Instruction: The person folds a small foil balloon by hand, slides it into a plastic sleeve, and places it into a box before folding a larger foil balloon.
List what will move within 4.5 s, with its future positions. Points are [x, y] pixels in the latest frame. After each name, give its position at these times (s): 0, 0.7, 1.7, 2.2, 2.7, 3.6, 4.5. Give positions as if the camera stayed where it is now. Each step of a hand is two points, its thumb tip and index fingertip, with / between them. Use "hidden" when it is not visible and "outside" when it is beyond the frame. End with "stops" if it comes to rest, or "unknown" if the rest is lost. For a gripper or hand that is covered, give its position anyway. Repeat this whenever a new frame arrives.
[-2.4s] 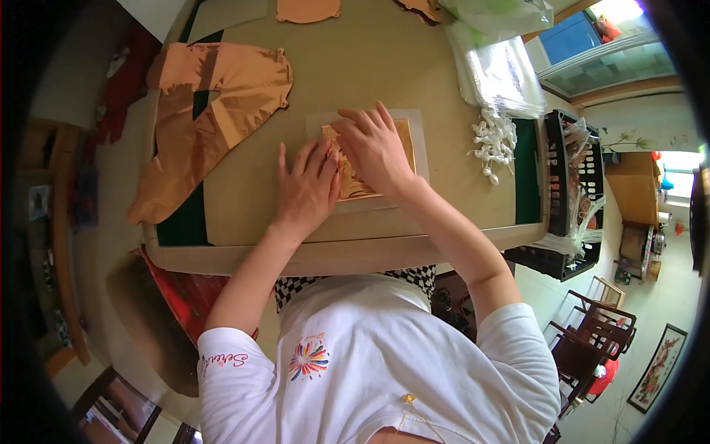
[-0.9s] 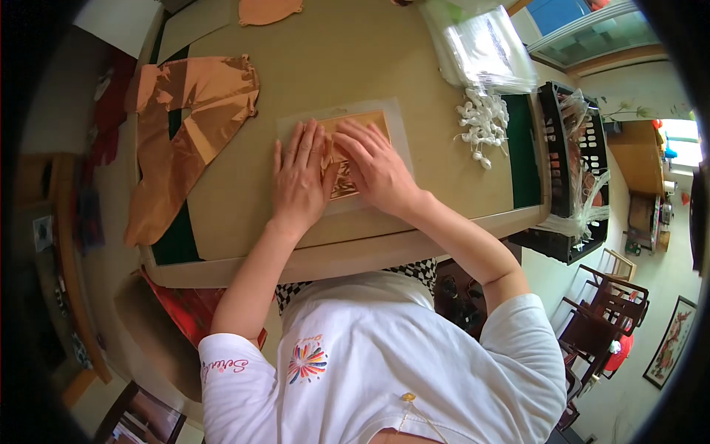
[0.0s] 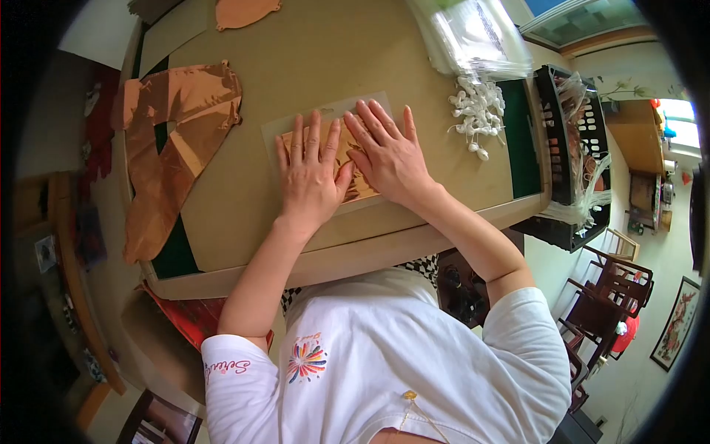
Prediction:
clear plastic sleeve with printed warning: hidden hidden [470, 36] [405, 92] [326, 69] [332, 71] [332, 71]
right hand: [354, 152]/[352, 114] [380, 176]/[372, 142] [484, 46]/[483, 43] [399, 68]/[389, 61] [367, 101]/[356, 84] [431, 136]/[426, 142] [451, 170]/[442, 165]

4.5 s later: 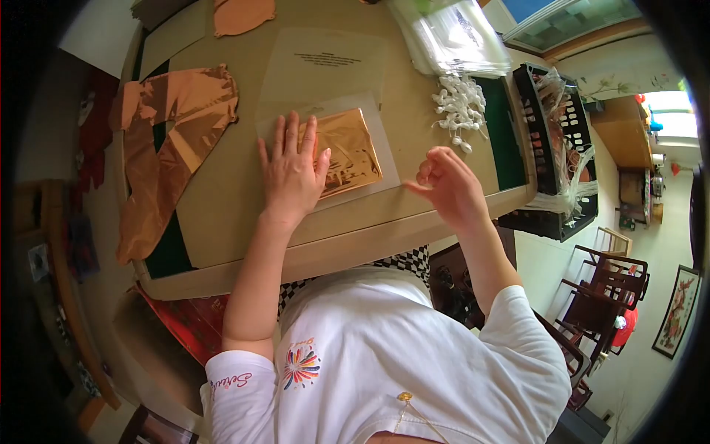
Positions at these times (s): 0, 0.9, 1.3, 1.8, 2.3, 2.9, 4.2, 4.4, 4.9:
small folded rose-gold foil balloon: [333, 157] [333, 157] [333, 157] [322, 157] [328, 149] [348, 171] [347, 167] [345, 160] [334, 149]
backing card with hang hole: [330, 154] [330, 154] [330, 154] [323, 157] [330, 151] [352, 173] [349, 169] [349, 163] [343, 153]
clear plastic sleeve with printed warning: [324, 70] [324, 70] [324, 70] [324, 70] [324, 70] [317, 92] [321, 89] [321, 92] [310, 88]
left hand: [324, 151]/[310, 116] [251, 111]/[241, 101] [262, 117]/[259, 101] [286, 141]/[283, 145] [252, 117]/[254, 119] [291, 143]/[291, 136] [274, 133]/[277, 130] [283, 145]/[284, 142] [278, 144]/[280, 132]
right hand: [436, 158]/[426, 154] [345, 169]/[333, 145] [346, 169]/[333, 145] [345, 169]/[333, 144] [360, 186]/[328, 155] [381, 195]/[351, 179] [375, 193]/[346, 172] [372, 190]/[341, 166] [369, 174]/[331, 153]

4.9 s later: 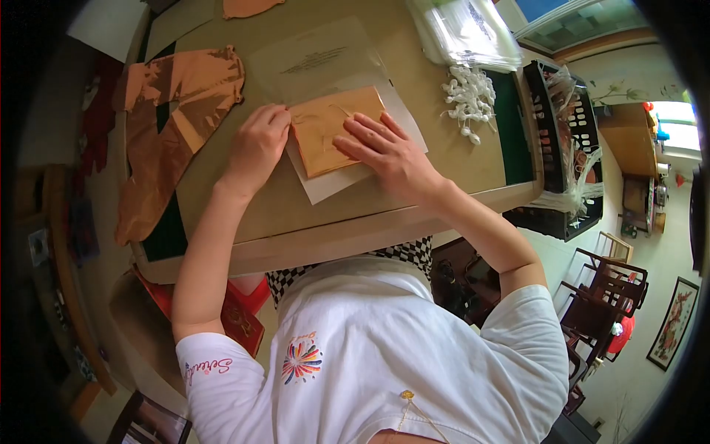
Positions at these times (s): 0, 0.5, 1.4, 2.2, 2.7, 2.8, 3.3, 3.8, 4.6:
small folded rose-gold foil balloon: [341, 131] [319, 89] [314, 165] [335, 164] [333, 153] [335, 152] [335, 149] [337, 145] [339, 132]
backing card with hang hole: [349, 138] [318, 95] [322, 170] [337, 159] [335, 151] [337, 148] [337, 144] [340, 139] [340, 128]
clear plastic sleeve with printed warning: [318, 69] [314, 60] [311, 112] [340, 156] [336, 159] [337, 156] [337, 150] [340, 145] [340, 132]
left hand: [283, 126]/[286, 113] [301, 96]/[293, 80] [293, 148]/[312, 130] [366, 176]/[378, 176] [382, 235]/[390, 235] [369, 241]/[370, 236] [339, 196]/[340, 177] [339, 187]/[341, 168] [339, 174]/[345, 154]
right hand: [375, 160]/[338, 137] [369, 131]/[328, 99] [353, 195]/[311, 174] [369, 207]/[366, 200] [373, 199]/[365, 191] [375, 199]/[365, 191] [390, 210]/[374, 198] [379, 200]/[361, 177] [373, 189]/[368, 174]

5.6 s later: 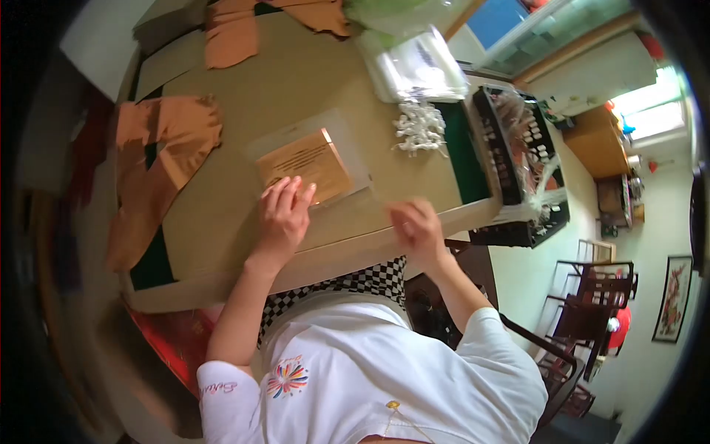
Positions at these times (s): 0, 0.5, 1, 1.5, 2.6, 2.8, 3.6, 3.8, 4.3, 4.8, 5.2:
thin translucent straw: hidden [471, 147] [356, 202] [330, 196] [342, 169] [341, 168] [338, 160] stops
left hand: [301, 208]/[313, 186] [301, 209]/[311, 187] [302, 208]/[308, 187] [302, 208]/[309, 186] [312, 210]/[311, 193] [312, 210]/[312, 192] [326, 204]/[326, 194] [327, 208]/[329, 197] [363, 203]/[361, 201] [338, 209]/[332, 205] [363, 207]/[357, 203]
right hand: [399, 218]/[393, 208] [470, 160]/[477, 160] [377, 211]/[379, 208] [331, 206]/[335, 200] [380, 209]/[366, 190] [371, 185]/[354, 170] [363, 177]/[365, 180] [363, 178]/[365, 180] stops

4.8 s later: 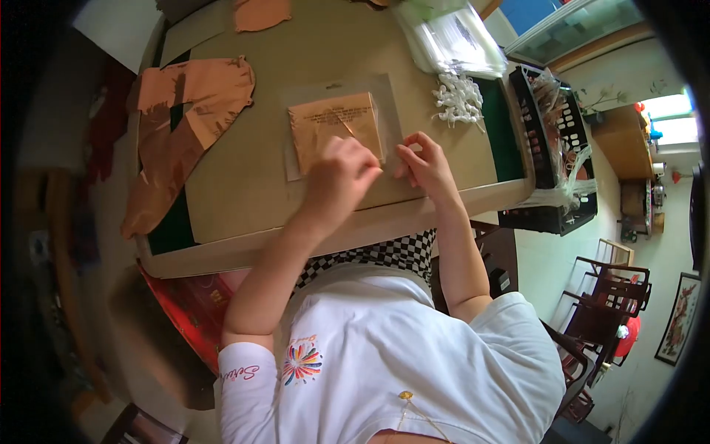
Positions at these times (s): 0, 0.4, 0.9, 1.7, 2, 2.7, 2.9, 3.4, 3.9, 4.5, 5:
left hand: [376, 172]/[371, 167] [401, 174]/[394, 169] [333, 169]/[342, 150] [323, 159]/[336, 140] [324, 160]/[336, 141] [325, 159]/[336, 142] [331, 165]/[338, 147] [347, 155]/[346, 141] [352, 146]/[363, 122] [362, 159]/[369, 135] [361, 160]/[368, 135]
right hand: [398, 145]/[401, 147] [397, 148]/[401, 148] [401, 146]/[403, 146] [351, 178]/[347, 162] [363, 194]/[348, 158] [331, 178]/[332, 145] [367, 197]/[356, 178] [391, 144]/[384, 133] [374, 181]/[366, 162] [394, 160]/[382, 142] [393, 144]/[387, 123]

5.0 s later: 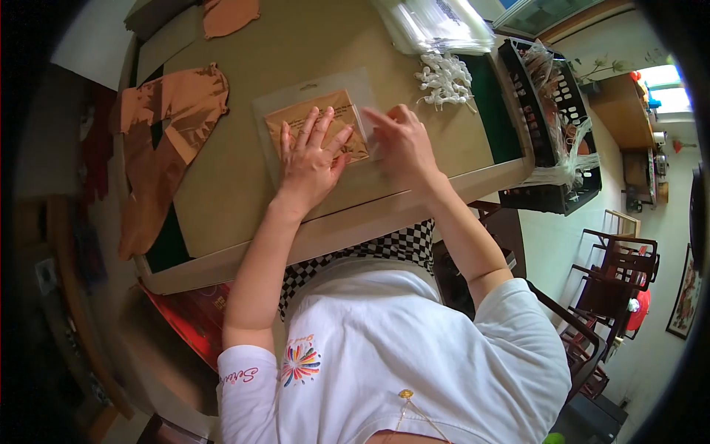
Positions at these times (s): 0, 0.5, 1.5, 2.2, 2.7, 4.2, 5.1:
small folded rose-gold foil balloon: [316, 131] [316, 131] [316, 131] [316, 131] [316, 131] [307, 143] [307, 146]
backing card with hang hole: [321, 127] [321, 127] [321, 127] [321, 127] [321, 127] [310, 138] [310, 141]
clear plastic sleeve with printed warning: [322, 131] [322, 130] [326, 134] [319, 140] [314, 138] stops
left hand: [345, 156]/[350, 128] [345, 155]/[349, 120] [392, 182]/[390, 180] [85, 209]/[79, 206] [304, 219]/[299, 186] [277, 188]/[267, 181] [259, 192]/[261, 181]
right hand: [377, 135]/[368, 114] [383, 133]/[383, 132] [386, 137]/[388, 136] [389, 136]/[387, 130] [399, 168]/[385, 148] [397, 144]/[393, 130] [378, 190]/[368, 159]

